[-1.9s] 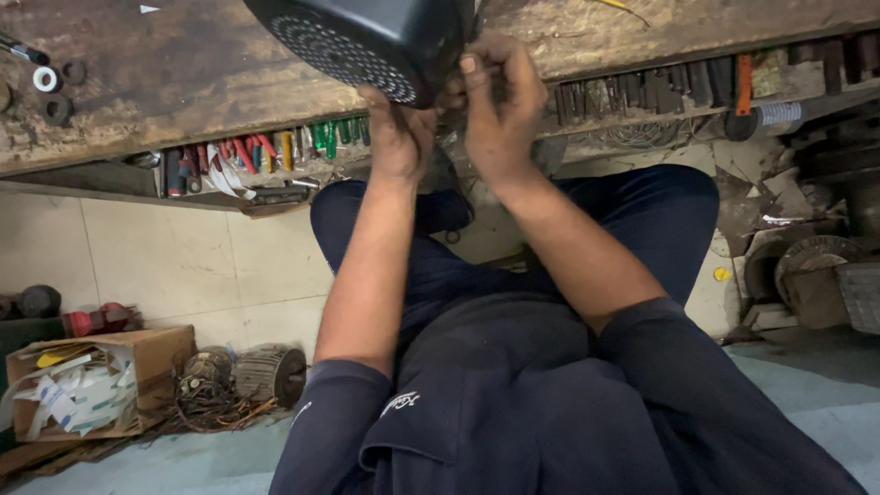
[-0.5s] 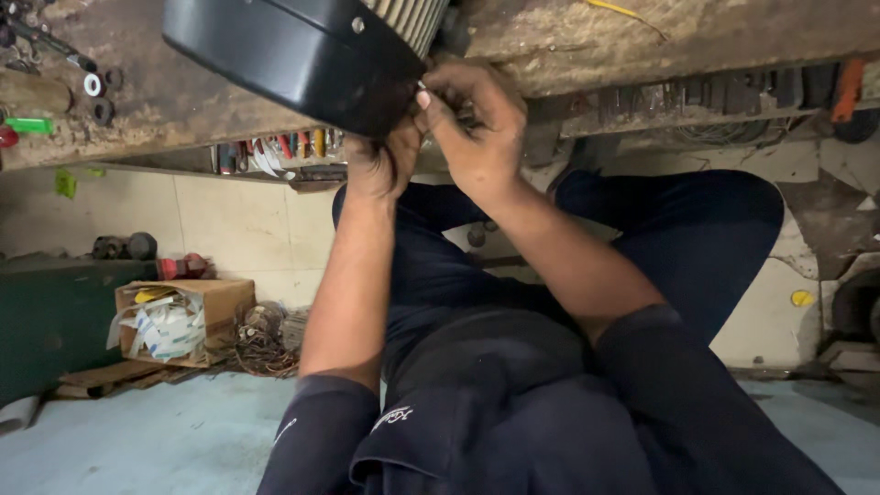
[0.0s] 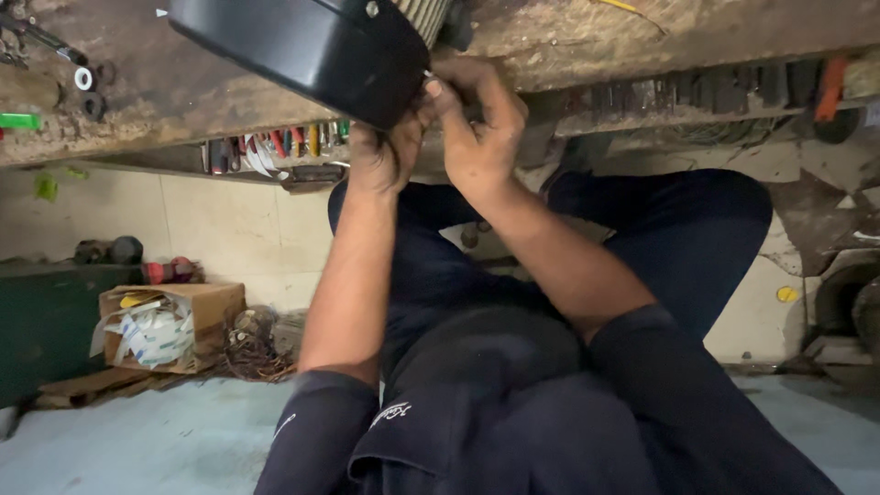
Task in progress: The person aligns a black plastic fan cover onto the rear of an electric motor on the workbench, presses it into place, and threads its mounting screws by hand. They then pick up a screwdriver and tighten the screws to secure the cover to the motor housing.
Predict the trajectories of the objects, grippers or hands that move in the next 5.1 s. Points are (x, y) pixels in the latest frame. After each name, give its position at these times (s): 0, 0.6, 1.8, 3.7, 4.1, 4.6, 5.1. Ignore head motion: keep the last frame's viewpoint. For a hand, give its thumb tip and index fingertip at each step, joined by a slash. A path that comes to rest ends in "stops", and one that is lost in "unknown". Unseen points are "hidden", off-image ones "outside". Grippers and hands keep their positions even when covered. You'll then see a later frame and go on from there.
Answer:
electric motor with black fan cover: (309, 49) (324, 49) (347, 56) (357, 81) (358, 84) (364, 86) (371, 83)
left hand: (362, 119)/(401, 61) (364, 127)/(400, 53) (371, 122)/(408, 52) (363, 128)/(399, 64) (368, 129)/(401, 65) (369, 124)/(396, 67) (381, 123)/(397, 61)

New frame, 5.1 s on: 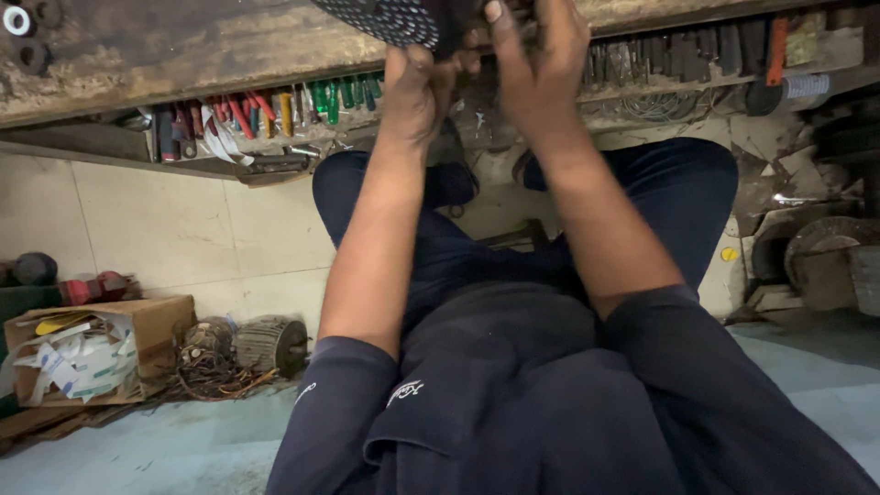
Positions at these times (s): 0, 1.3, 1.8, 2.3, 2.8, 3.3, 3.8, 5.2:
electric motor with black fan cover: (401, 19) outside outside outside outside outside outside outside
left hand: (416, 62)/outside (415, 52)/outside (418, 49)/outside (421, 49)/outside (419, 39)/outside (424, 49)/outside (425, 41)/outside (418, 50)/outside

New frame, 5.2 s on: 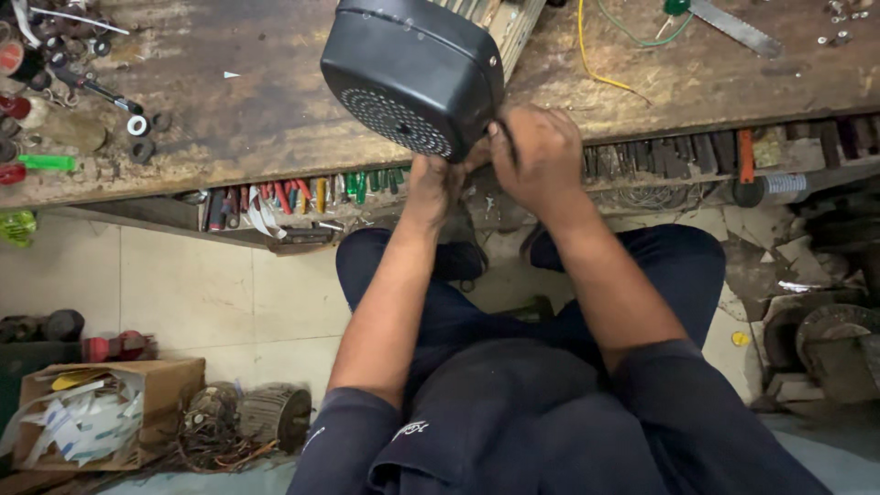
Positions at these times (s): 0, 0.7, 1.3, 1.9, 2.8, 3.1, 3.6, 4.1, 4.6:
electric motor with black fan cover: (419, 71) (418, 65) (417, 70) (416, 76) (417, 75) (416, 79) (420, 69) (428, 120) (428, 120)
green and yellow screwdriver: (675, 5) (675, 5) (675, 5) (675, 5) (675, 5) (689, 20) (712, 45) (736, 70) (557, 208)
left hand: (436, 161)/(461, 110) (436, 156)/(462, 107) (433, 158)/(457, 110) (435, 159)/(454, 109) (435, 160)/(457, 111) (438, 158)/(464, 119) (436, 159)/(454, 105) (455, 157)/(476, 103) (573, 202)/(592, 200)

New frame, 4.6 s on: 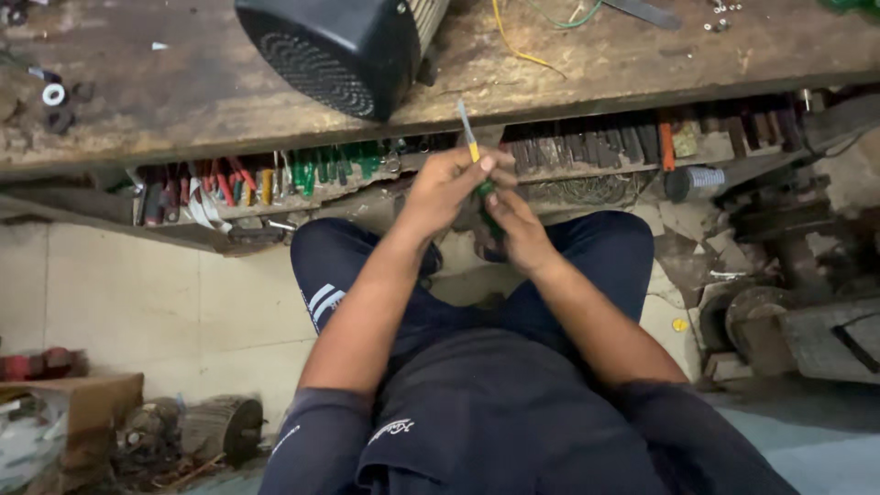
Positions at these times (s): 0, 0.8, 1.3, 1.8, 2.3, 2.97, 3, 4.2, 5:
green and yellow screwdriver: (478, 168) (519, 149) (495, 157) (463, 187) (465, 185) (477, 185) (479, 183) (502, 170) (504, 151)
left hand: (491, 159)/(510, 160) (477, 167)/(486, 149) (454, 177)/(464, 160) (455, 199)/(451, 184) (423, 195)/(415, 190) (407, 194)/(406, 187) (403, 194)/(403, 187) (413, 143)/(427, 141) (420, 110)/(449, 99)
right hand: (494, 199)/(480, 201) (558, 151)/(559, 129) (530, 165)/(532, 143) (506, 196)/(493, 171) (509, 193)/(501, 171) (519, 198)/(516, 174) (520, 198)/(518, 174) (521, 197)/(529, 171) (520, 184)/(528, 157)

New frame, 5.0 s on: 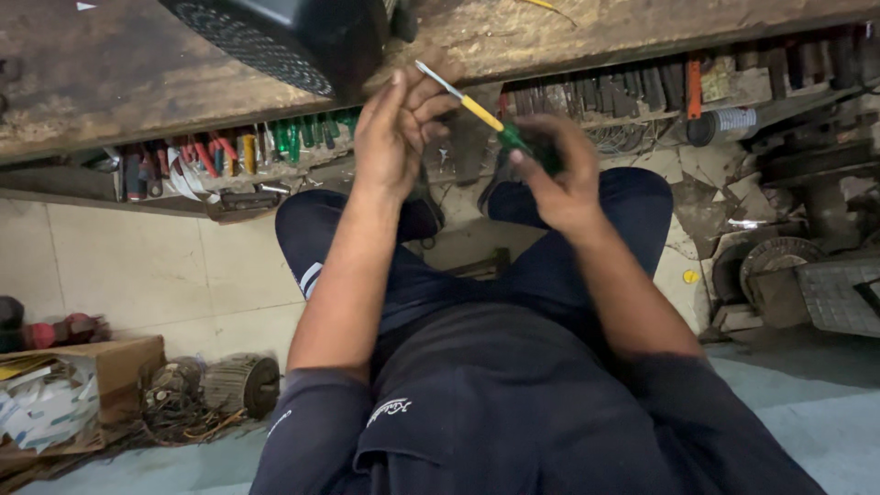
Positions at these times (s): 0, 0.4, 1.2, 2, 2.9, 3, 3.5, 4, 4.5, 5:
electric motor with black fan cover: (289, 39) (289, 39) (289, 39) (314, 42) (324, 37) stops
green and yellow screwdriver: (495, 125) (478, 111) (468, 108) stops
small silver screw: hidden (389, 54) (387, 51) (397, 52) (401, 47) stops
left hand: (396, 75)/(432, 58) (409, 76)/(431, 57) (403, 74)/(425, 57) (221, 54)/(253, 10) (226, 47)/outside (227, 44)/(255, 2) (228, 41)/outside stops
right hand: (516, 158)/(525, 127) (502, 144)/(504, 111) (496, 144)/(491, 116) (494, 135)/(496, 98) (492, 128)/(499, 97) (489, 127)/(497, 97) (499, 125)/(502, 104) (485, 128)/(494, 94) stops

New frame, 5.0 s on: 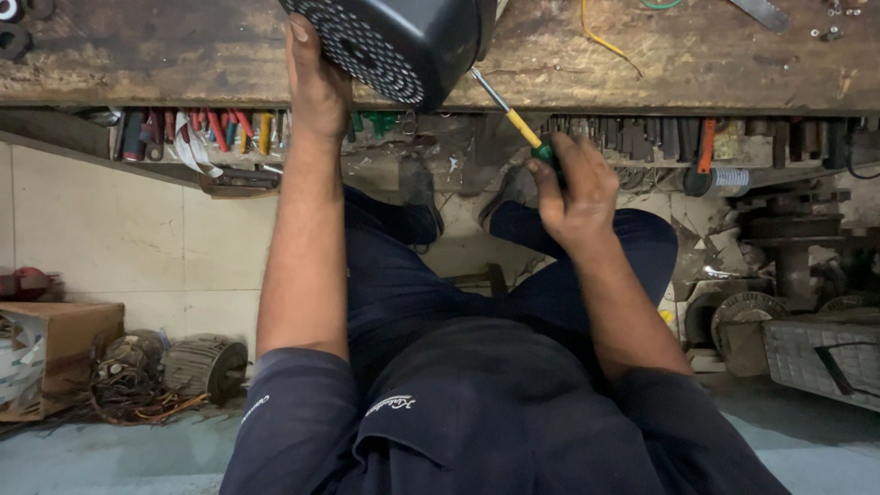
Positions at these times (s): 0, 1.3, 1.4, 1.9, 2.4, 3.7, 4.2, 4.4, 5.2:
electric motor with black fan cover: (396, 44) (420, 4) (427, 18) (442, 37) (442, 37) (442, 37) (452, 28) (439, 24) (439, 25)
green and yellow screwdriver: (531, 138) (620, 143) (662, 123) (703, 50) (704, 50) (722, 51) (714, 47) (717, 47) (724, 53)
small silver screw: hidden (532, 8) (532, 8) (541, 25) (541, 25) (549, 22) (543, 25) (548, 24) (552, 29)
left hand: (294, 36)/outside (323, 53)/outside (339, 67)/(311, 8) (629, 246)/(626, 92) (635, 226)/(626, 59) (464, 101)/outside (468, 69)/outside (450, 83)/outside (446, 99)/outside
right hand: (534, 162)/(552, 137) (641, 179)/(674, 150) (685, 161)/(717, 141) (782, 103)/(792, 81) (775, 94)/(775, 69) (789, 80)/(790, 53) (759, 94)/(815, 15) (782, 80)/(835, 16) (774, 93)/(812, 44)

